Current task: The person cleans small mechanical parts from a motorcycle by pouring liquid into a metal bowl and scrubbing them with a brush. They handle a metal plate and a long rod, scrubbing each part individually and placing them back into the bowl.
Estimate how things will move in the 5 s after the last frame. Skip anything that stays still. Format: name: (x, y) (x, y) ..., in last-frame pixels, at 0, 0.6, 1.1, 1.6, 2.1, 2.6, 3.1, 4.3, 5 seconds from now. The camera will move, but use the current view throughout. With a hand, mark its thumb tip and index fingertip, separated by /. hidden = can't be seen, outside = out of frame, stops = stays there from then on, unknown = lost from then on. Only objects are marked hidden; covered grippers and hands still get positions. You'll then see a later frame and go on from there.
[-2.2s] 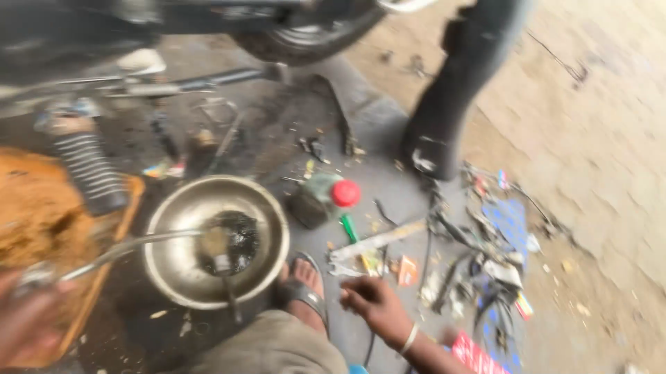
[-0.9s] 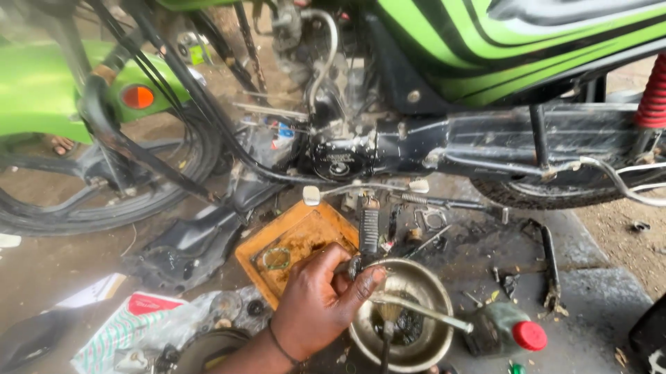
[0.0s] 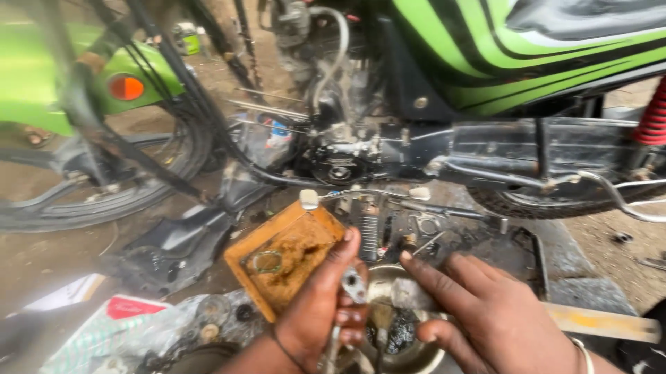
bent metal pipe with flange: (335, 338) (339, 359) (339, 371) (338, 363) (347, 365) (353, 364) (373, 373) (376, 370) (383, 372)
flat steel blade with yellow paint: (567, 319) (554, 329) (556, 338) (566, 339) (571, 340) (588, 344) (594, 366) (602, 361) (598, 356)
left hand: (348, 233)/(357, 279) (344, 242)/(356, 275) (350, 256)/(364, 283) (343, 250)/(356, 275) (353, 250)/(365, 276) (357, 249)/(368, 273) (381, 257)/(378, 293) (386, 252)/(380, 287) (389, 252)/(384, 283)
right hand: (428, 318)/(411, 257) (394, 321)/(383, 271) (391, 322)/(386, 279) (401, 330)/(394, 283) (403, 331)/(396, 288) (416, 329)/(411, 286) (411, 336)/(411, 294) (417, 332)/(418, 287) (422, 324)/(423, 294)

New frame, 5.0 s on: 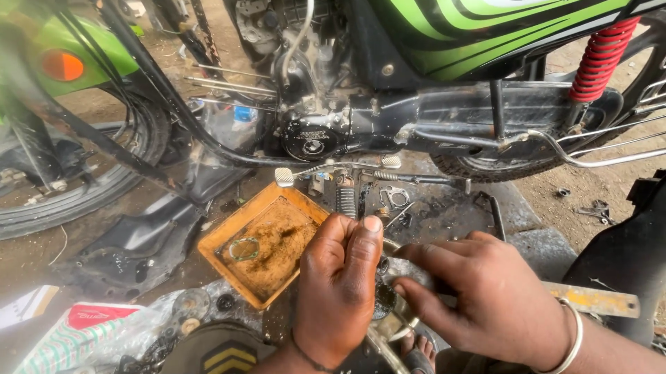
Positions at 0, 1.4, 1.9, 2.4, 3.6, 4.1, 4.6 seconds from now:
bent metal pipe with flange: (376, 339) (388, 314) (391, 319) (381, 329) (391, 320) (390, 318) (381, 312)
flat steel blade with yellow paint: (560, 296) (564, 299) (597, 301) (574, 301) (585, 315) stops
left hand: (371, 225)/(369, 256) (366, 234)/(365, 252) (373, 232)/(372, 257) (362, 219)/(369, 252) (371, 226)/(370, 250) (367, 223)/(367, 246) (355, 217)/(355, 240)
right hand: (407, 290)/(405, 263) (403, 290)/(414, 276) (424, 259)/(430, 239) (409, 288)/(422, 277) (404, 286)/(432, 285) (407, 286)/(428, 279) (407, 284)/(428, 277)

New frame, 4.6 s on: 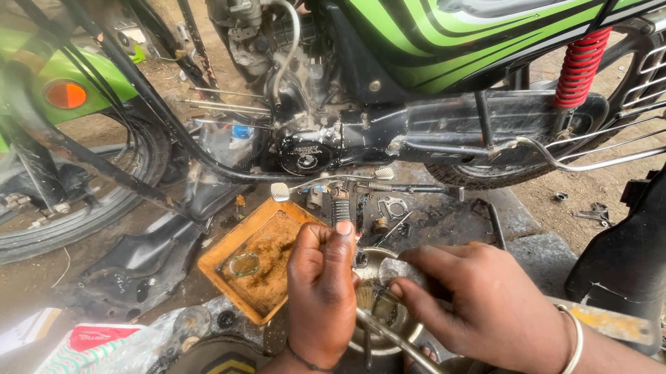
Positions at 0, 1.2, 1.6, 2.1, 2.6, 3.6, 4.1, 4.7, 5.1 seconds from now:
bent metal pipe with flange: (373, 322) (361, 330) (356, 330) (362, 340) (360, 340) (354, 334) (360, 337) stops
flat steel blade with yellow paint: (572, 314) (572, 313) (573, 310) (564, 306) (568, 307) (563, 310) (560, 307) (555, 292) (549, 298)
left hand: (344, 230)/(346, 252) (338, 226)/(350, 249) (339, 228)/(352, 243) (358, 246)/(362, 268) (358, 250)/(357, 269) (347, 244)/(350, 262) (351, 247)/(354, 266) (358, 236)/(352, 262) (360, 238)/(358, 263)
right hand: (398, 294)/(419, 286) (402, 293)/(403, 270) (406, 294)/(407, 272) (400, 299)/(403, 277) (402, 300)/(420, 292) (395, 299)/(405, 283) (394, 295)/(404, 279) (401, 300)/(404, 274) (391, 305)/(401, 284)

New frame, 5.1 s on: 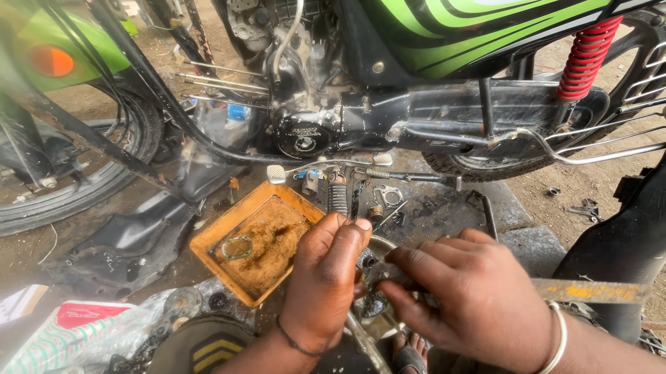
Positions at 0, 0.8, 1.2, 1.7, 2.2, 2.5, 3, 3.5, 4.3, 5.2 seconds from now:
flat steel blade with yellow paint: (554, 290) (564, 286) (558, 285) (567, 292) (560, 293) (566, 296) (563, 295) (567, 293) (569, 297) (572, 302)
right hand: (390, 293)/(401, 272) (400, 284)/(409, 260) (397, 286)/(409, 267) (401, 286)/(411, 265) (396, 290)/(406, 269) (397, 286)/(409, 268) (394, 287)/(408, 271) (398, 278)/(409, 258) (399, 285)/(412, 268) (398, 287)/(412, 269)

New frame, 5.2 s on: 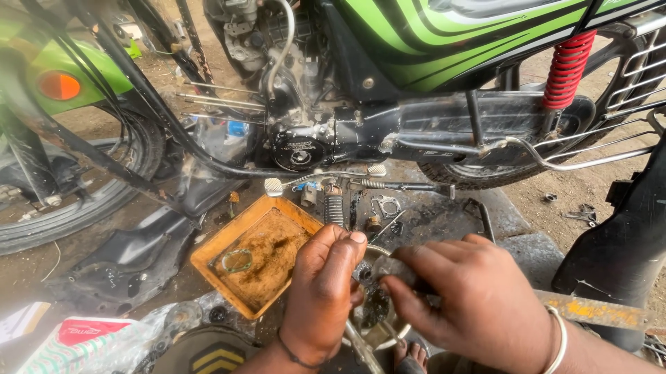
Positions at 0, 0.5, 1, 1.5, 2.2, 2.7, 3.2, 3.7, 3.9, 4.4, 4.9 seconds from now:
bent metal pipe with flange: (354, 336) (341, 346) (329, 351) (326, 357) (336, 345) (346, 338) (369, 178) (292, 197) (286, 206) (273, 207) (291, 208)
flat steel blade with yellow paint: (557, 304) (556, 294) (551, 280) (542, 262) (561, 266) (474, 290) (463, 237) (429, 276) (448, 267) (511, 238) (501, 259)
left hand: (354, 238)/(352, 262) (368, 242)/(361, 272) (384, 253)/(388, 279) (392, 270)/(384, 298) (396, 246)/(399, 286) (380, 231)/(394, 262) (375, 232)/(361, 183) (332, 199)/(310, 193) (332, 207)/(305, 202) (321, 198)/(324, 228) (325, 210)/(324, 233)
right hand: (392, 294)/(405, 277) (394, 295)/(405, 275) (397, 304)/(410, 286) (404, 314)/(424, 293) (410, 295)/(433, 276) (396, 311)/(393, 281) (426, 166)/(427, 179) (377, 202)/(366, 200) (401, 209)/(371, 199) (367, 270)/(362, 217) (359, 281)/(351, 233)

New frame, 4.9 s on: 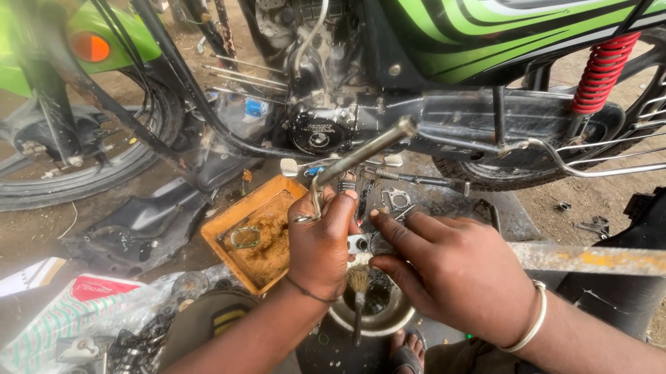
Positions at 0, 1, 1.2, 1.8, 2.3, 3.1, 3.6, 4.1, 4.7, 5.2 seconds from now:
bent metal pipe with flange: (315, 190) (304, 183) (294, 184) (310, 188) (314, 191) (313, 190) (311, 184) (318, 185) (313, 179) (317, 176)
flat steel blade with yellow paint: (531, 257) (473, 273) (542, 245) (543, 250) (527, 258) (529, 277) (391, 211) (576, 285) (557, 276) (566, 264)
left hand: (349, 195)/(346, 218) (336, 187)/(339, 203) (334, 184)/(335, 199) (343, 189)/(346, 202) (344, 193)/(350, 198) (339, 180)/(351, 182) (338, 165)/(347, 168) (348, 166)/(357, 173) (350, 161)/(358, 169) (355, 170)/(361, 174)
right hand: (380, 267)/(375, 219) (431, 222)/(392, 211) (412, 253)/(390, 216) (389, 267)/(382, 219) (383, 270)/(380, 226) (377, 258)/(376, 206) (378, 234)/(393, 229) (390, 234)/(404, 218) (389, 244)/(406, 230) (402, 247)/(403, 202)

